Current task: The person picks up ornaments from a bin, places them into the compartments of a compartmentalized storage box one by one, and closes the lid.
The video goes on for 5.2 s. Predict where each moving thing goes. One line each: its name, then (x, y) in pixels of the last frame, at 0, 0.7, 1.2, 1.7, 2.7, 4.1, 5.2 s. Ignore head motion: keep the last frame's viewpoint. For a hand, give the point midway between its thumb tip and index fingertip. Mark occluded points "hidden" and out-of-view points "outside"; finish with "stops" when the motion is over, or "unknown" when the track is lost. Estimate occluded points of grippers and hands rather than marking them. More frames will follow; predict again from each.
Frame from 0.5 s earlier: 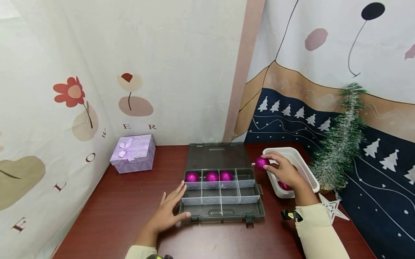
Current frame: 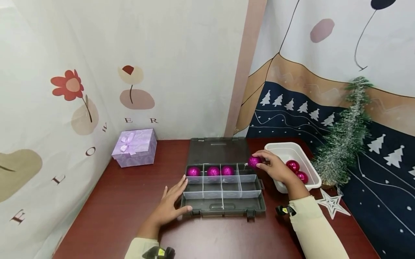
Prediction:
glittery magenta ball ornament: (255, 162) (249, 164) (248, 165) (246, 167) (244, 170) stops
right hand: (250, 161) (245, 163) (243, 164) (242, 165) (257, 156) (271, 159) (272, 162)

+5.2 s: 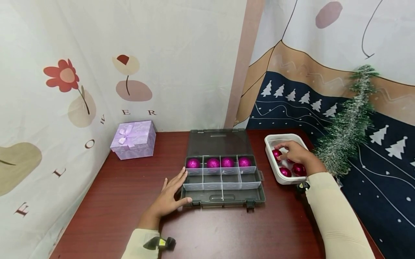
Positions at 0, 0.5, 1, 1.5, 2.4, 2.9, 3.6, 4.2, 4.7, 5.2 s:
shiny pink ball ornament: (276, 155) (277, 155) (279, 152) (282, 147) (260, 150) (241, 154) (218, 161) (204, 166) (196, 171) (194, 174)
right hand: (272, 154) (272, 154) (275, 150) (278, 146) (257, 149) (238, 155) (214, 161) (199, 166) (191, 171) (189, 174)

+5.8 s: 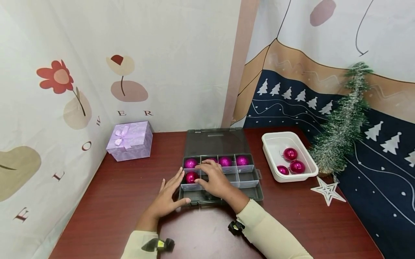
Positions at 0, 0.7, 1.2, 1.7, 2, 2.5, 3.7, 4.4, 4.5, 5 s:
shiny pink ball ornament: (282, 170) (282, 170) (282, 170) (282, 170) (282, 170) (282, 170) (282, 169) (282, 161) (283, 158) (283, 151)
right hand: (188, 175) (217, 159) (237, 152) (262, 151) (273, 154) (274, 162) (276, 170) (279, 159) (280, 156) (281, 148)

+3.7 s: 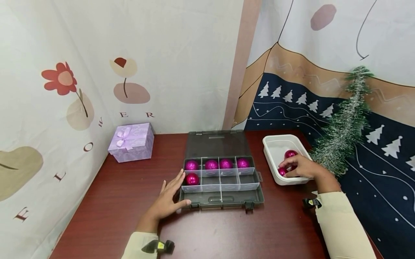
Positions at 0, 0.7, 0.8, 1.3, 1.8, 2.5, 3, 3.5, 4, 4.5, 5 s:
shiny pink ball ornament: (283, 171) (283, 163) (283, 160) (283, 154) (278, 149) (254, 156) (240, 160) (231, 162) (223, 164) (215, 168) (212, 171)
right hand: (277, 173) (280, 161) (281, 158) (282, 151) (276, 149) (247, 154) (235, 157) (226, 160) (218, 163) (210, 167) (207, 172)

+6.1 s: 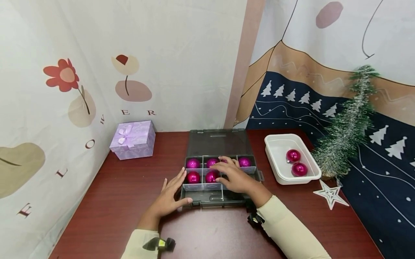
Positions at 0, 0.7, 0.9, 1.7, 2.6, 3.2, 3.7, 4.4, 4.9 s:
right hand: (207, 175) (219, 168) (227, 164) (257, 154) (281, 150) stops

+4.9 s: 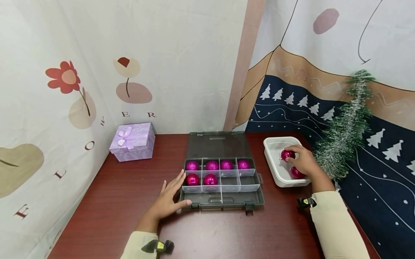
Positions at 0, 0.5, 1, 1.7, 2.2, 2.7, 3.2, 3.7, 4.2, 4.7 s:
shiny pink ball ornament: (288, 155) (289, 155) (285, 155) (270, 155) (254, 161) (242, 166) (235, 171) (232, 175) (230, 178) (227, 180)
right hand: (281, 154) (283, 155) (278, 154) (263, 156) (247, 161) (235, 166) (227, 173) (223, 177) (223, 178) (228, 175)

